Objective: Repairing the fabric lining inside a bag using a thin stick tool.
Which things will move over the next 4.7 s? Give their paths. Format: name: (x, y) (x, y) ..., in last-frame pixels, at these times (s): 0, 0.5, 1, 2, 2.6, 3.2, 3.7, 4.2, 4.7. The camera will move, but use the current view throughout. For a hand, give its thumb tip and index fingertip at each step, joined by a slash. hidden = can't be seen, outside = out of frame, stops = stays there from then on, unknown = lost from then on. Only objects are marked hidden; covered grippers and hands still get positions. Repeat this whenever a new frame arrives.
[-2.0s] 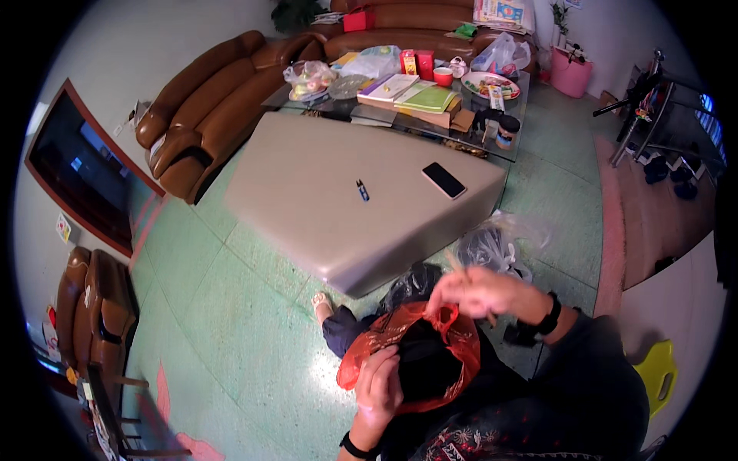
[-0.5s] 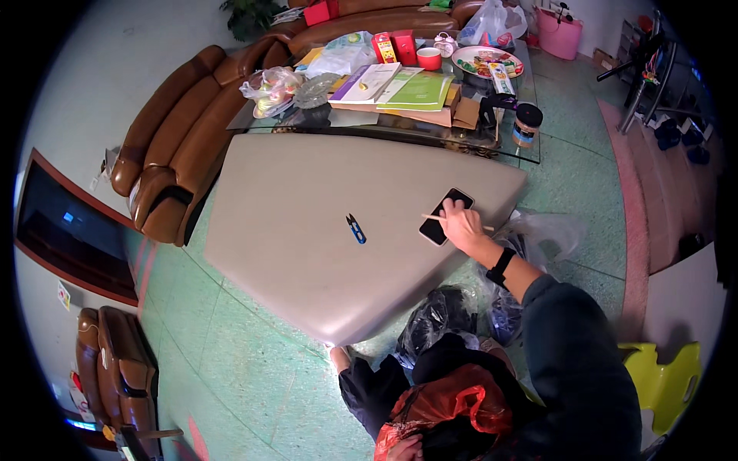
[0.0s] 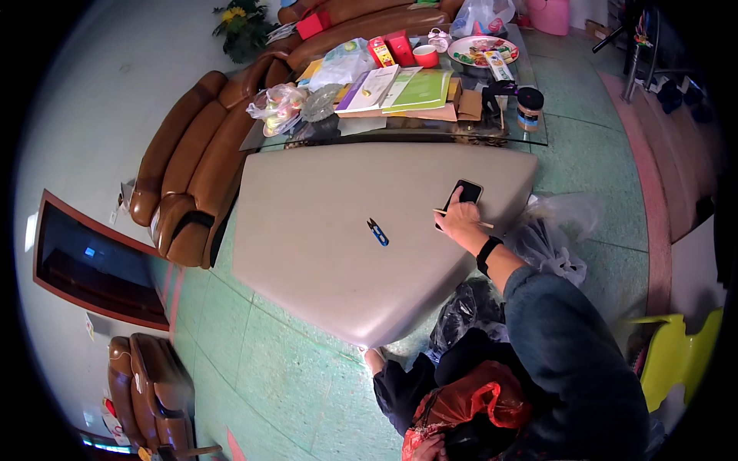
smartphone: (460, 203) (436, 203) (446, 207) (446, 223) stops
thin wooden stick: (462, 218) (440, 213) hidden hidden (490, 416) (497, 408) (491, 411) (485, 413) (466, 417)
black fabric strip: hidden hidden hidden (452, 430) (451, 439) stops
red plastic bag: (467, 413) (466, 411) (469, 412) (458, 455) stops
left hand: (438, 450)/(441, 446) (438, 448)/(440, 444) (426, 451)/(427, 450) (430, 445)/(429, 442) (444, 454)/(438, 456) (436, 455)/(431, 455) (434, 451)/(431, 447) (438, 442)/(434, 435) (446, 439)/(444, 434)
right hand: (438, 213)/(462, 185) (439, 215)/(444, 188) (448, 232)/(452, 223) (473, 424)/(466, 414) (464, 434)/(452, 420) (470, 429)/(470, 420) (466, 435)/(476, 431) (460, 430)/(462, 428) (456, 433)/(457, 426)

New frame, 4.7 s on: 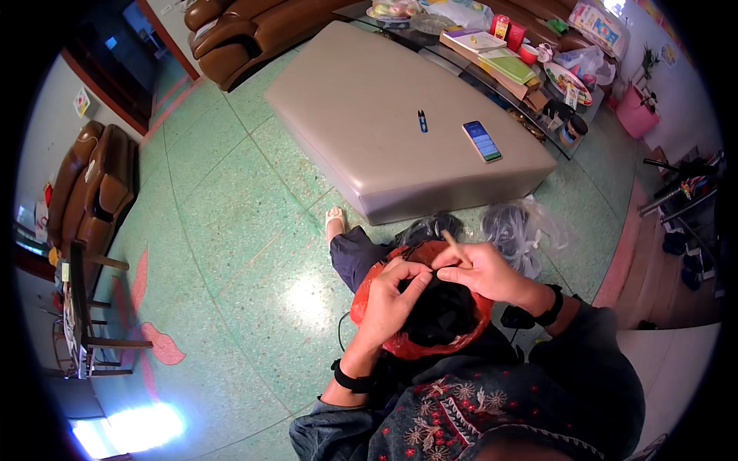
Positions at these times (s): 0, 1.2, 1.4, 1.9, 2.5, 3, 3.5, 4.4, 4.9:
thin wooden stick: (459, 252) (463, 235) (465, 239) (458, 271) (447, 310) (467, 257) (471, 260) (457, 250) (457, 238)
black fabric strip: (431, 277) (425, 264) (415, 262) (406, 257) (414, 275) (429, 271) (434, 265) (427, 269) (434, 273)
left hand: (428, 273)/(426, 269) (422, 274)/(425, 279) (417, 271)/(421, 270) (400, 265)/(405, 260) (408, 282)/(416, 272) (429, 286)/(423, 276) (430, 278)/(426, 275) (425, 277)/(417, 279) (418, 279)/(432, 271)
right hand: (443, 267)/(445, 262) (444, 247)/(425, 237) (439, 265)/(428, 258) (430, 271)/(433, 265) (443, 281)/(425, 280) (443, 275)/(445, 272) (442, 272)/(449, 268) (435, 272)/(443, 269) (435, 264)/(438, 260)

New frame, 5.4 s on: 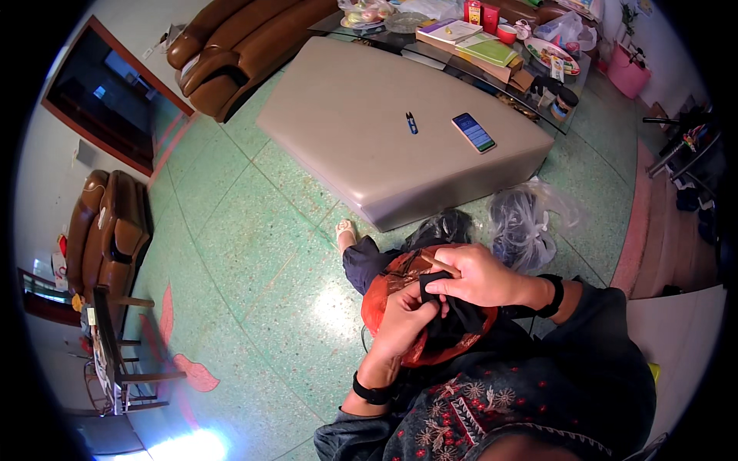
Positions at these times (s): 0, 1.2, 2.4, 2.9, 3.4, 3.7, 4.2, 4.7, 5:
thin wooden stick: (444, 266) (461, 245) (441, 275) (455, 277) (452, 251) (446, 259) (465, 274) (461, 270) (463, 260)
black fabric strip: (436, 287) (435, 261) (404, 258) (405, 266) (424, 279) stops
left hand: (436, 301)/(445, 292) (428, 276)/(421, 278) (407, 270)/(405, 262) (401, 264)/(405, 260) (424, 275)/(427, 270) (429, 276)/(432, 276) (421, 274)/(424, 274) (429, 279)/(431, 282) (429, 284)/(435, 285)
right hand: (432, 283)/(444, 276) (431, 263)/(443, 264) (431, 279)/(438, 274) (435, 291)/(444, 295) (443, 281)/(438, 283) (444, 285)/(436, 292) (456, 294)/(454, 299) (443, 286)/(440, 294) (448, 282)/(451, 290)

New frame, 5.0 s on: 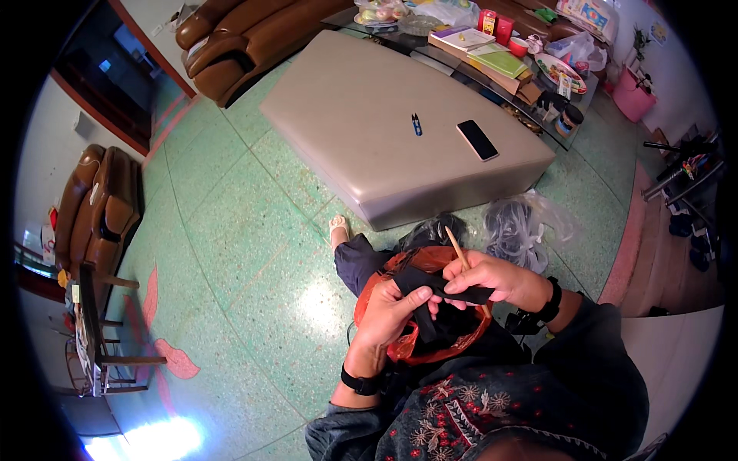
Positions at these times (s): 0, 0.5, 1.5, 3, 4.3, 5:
black fabric strip: (424, 282) (421, 282) (419, 279) (410, 263) (414, 260) (410, 268)
left hand: (428, 284)/(434, 285) (429, 277)/(430, 284) (428, 275)/(436, 289) (434, 280)/(431, 279) (433, 277)/(427, 275) (420, 274)/(422, 270)
right hand: (447, 283)/(450, 292) (443, 293)/(454, 289) (443, 293)/(455, 295) (442, 285)/(452, 282) (436, 273)/(441, 269) (434, 269)/(434, 264)

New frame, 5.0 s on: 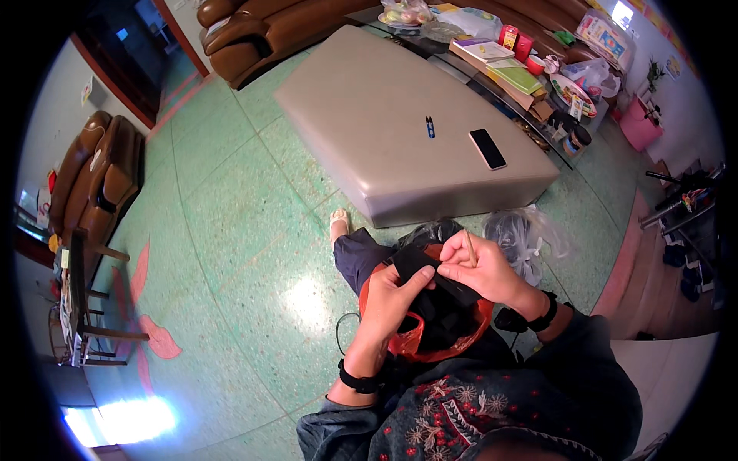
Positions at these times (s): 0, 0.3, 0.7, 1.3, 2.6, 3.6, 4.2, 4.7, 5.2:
thin wooden stick: (472, 250) (462, 253) (458, 251) (468, 266) (478, 240) (457, 252) (480, 177) (472, 193) (452, 270)
black fabric strip: (417, 262) (414, 258) (413, 252) (412, 251) (434, 253) (418, 254) (458, 181) (445, 153) (445, 153)
red plastic bag: (429, 309) (429, 309) (429, 309) (429, 309) (429, 309) (429, 309) (438, 296) (422, 294) (423, 303)
left hand: (428, 268)/(429, 266) (424, 261)/(428, 266) (423, 257)/(430, 264) (424, 257)/(422, 260) (442, 285)/(448, 278) (424, 263)/(429, 265) (409, 273)/(416, 274) (410, 294)/(416, 276) (387, 270)/(379, 261)
right hand: (442, 265)/(442, 260) (440, 273)/(448, 274) (439, 271)/(449, 274) (441, 282)/(447, 284) (452, 257)/(461, 264) (444, 264)/(452, 268) (468, 182)/(473, 190) (462, 199)/(457, 203) (442, 286)/(444, 269)

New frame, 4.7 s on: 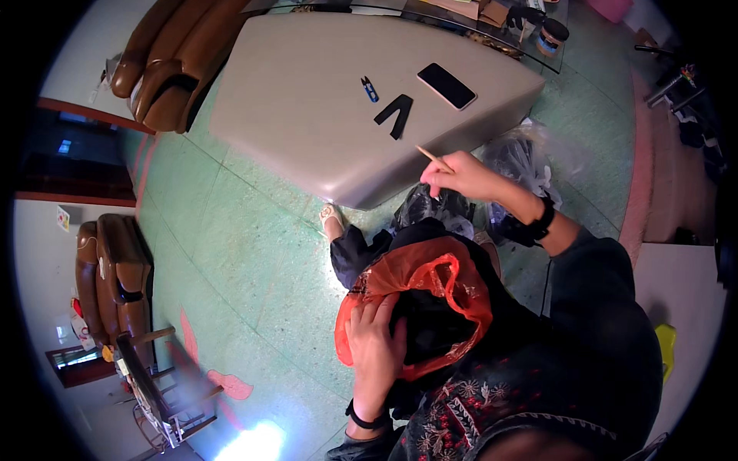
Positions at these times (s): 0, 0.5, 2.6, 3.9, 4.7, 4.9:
thin wooden stick: (439, 163) (421, 308) (433, 333) (411, 292) (410, 290) (406, 298)
black fabric strip: hidden (362, 321) (385, 310) (392, 300) stops
left hand: (399, 317)/(397, 298) (355, 319)/(344, 312) (378, 307)/(360, 299) (377, 295)/(382, 281) (373, 307)/(388, 300) (370, 306)/(385, 303)
right hand: (429, 176)/(427, 180) (411, 333)/(414, 305) (409, 317)/(418, 318) (415, 297)/(429, 291) (413, 292)/(420, 287) (412, 302)/(420, 295)

